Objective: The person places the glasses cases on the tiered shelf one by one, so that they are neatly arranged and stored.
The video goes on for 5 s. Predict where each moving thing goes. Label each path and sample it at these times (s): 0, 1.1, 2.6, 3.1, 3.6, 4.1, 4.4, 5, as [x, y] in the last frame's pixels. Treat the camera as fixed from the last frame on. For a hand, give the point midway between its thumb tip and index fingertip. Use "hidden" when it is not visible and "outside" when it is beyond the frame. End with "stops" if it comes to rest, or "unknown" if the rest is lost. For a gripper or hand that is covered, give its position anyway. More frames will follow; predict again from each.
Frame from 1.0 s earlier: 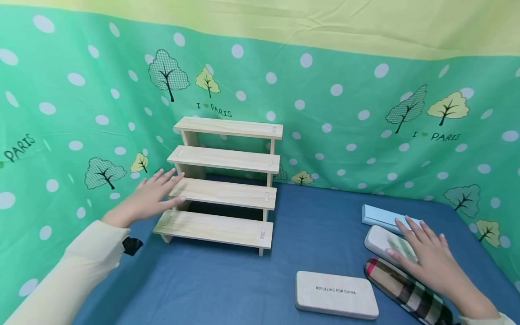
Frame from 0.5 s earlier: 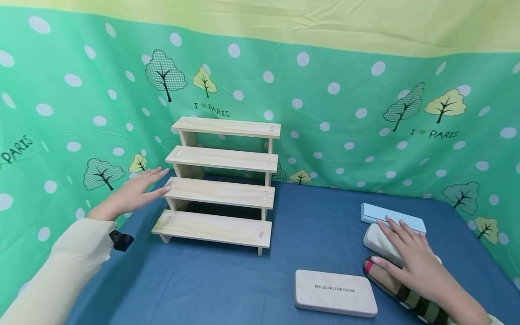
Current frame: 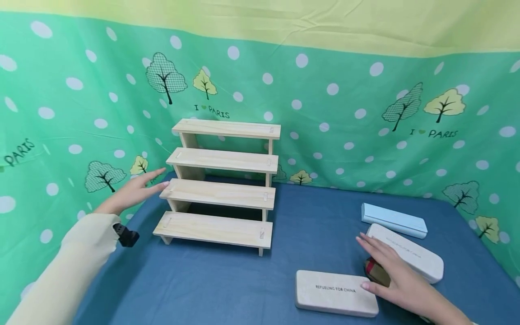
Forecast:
wooden tiered shelf: [223, 181] [222, 182] [222, 181] [228, 185] [246, 186] [259, 186] [266, 187] [279, 190]
light gray rectangular glasses case: [336, 293] [336, 293] [337, 293] [337, 293] [337, 293] [339, 281] [341, 271] [344, 249]
left hand: [162, 175] [170, 179] [169, 182] [174, 186] [191, 187] [203, 187] [210, 189] [225, 190]
right hand: [355, 260] [344, 286] [349, 292] [348, 294] [349, 293] [352, 281] [354, 271] [357, 250]

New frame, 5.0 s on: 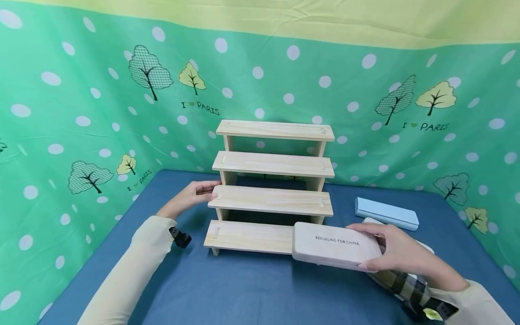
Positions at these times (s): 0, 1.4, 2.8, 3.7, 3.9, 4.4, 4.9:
wooden tiered shelf: [272, 187] [301, 189] stops
light gray rectangular glasses case: [337, 246] [328, 180] [315, 131] [306, 125] stops
left hand: [216, 189] [243, 189] stops
right hand: [350, 247] [343, 177] [327, 128] [316, 122] [315, 122] [321, 118] [350, 118]

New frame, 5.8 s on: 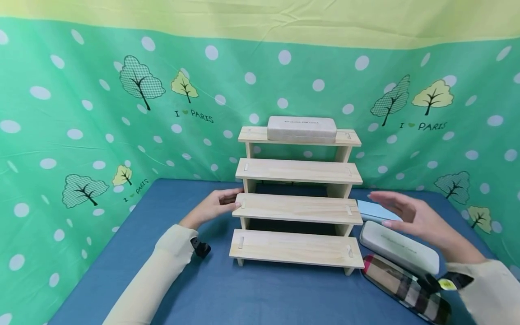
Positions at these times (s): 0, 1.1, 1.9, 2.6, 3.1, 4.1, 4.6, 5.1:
plaid glasses case: [405, 289] [405, 289] [401, 287] [402, 286] [402, 286] [409, 264] [385, 239] [358, 210]
right hand: [376, 208] [396, 268] [398, 280] [401, 280] [402, 282] [405, 260] [382, 235] [357, 209]

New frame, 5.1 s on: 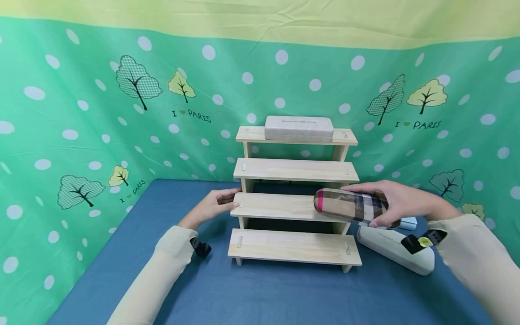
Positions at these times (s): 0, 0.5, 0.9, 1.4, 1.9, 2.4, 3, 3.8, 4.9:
plaid glasses case: [355, 207] [335, 187] [319, 175] [305, 168] [301, 166] stops
right hand: [354, 207] [335, 186] [318, 173] [303, 166] [297, 164] [299, 163] [301, 163] [316, 162] [385, 217]

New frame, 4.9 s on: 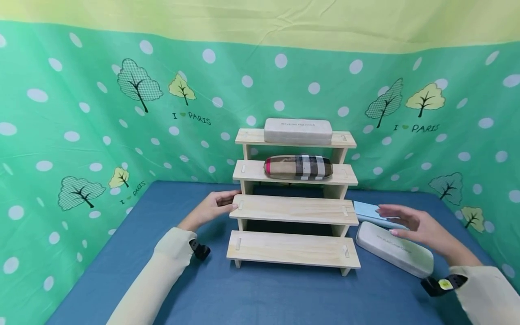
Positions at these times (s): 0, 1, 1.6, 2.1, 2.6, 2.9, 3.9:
right hand: [383, 219] [405, 247] [407, 248] [407, 250] [407, 251] [408, 252] [416, 248]

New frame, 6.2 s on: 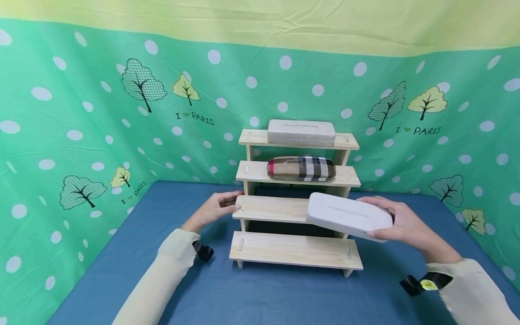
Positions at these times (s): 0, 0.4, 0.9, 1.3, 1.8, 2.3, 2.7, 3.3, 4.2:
white rounded glasses case: [349, 217] [333, 211] [317, 210] [307, 208] stops
right hand: [360, 217] [344, 212] [327, 209] [318, 206] [314, 206] [328, 206] [353, 210] [380, 214] [393, 215]

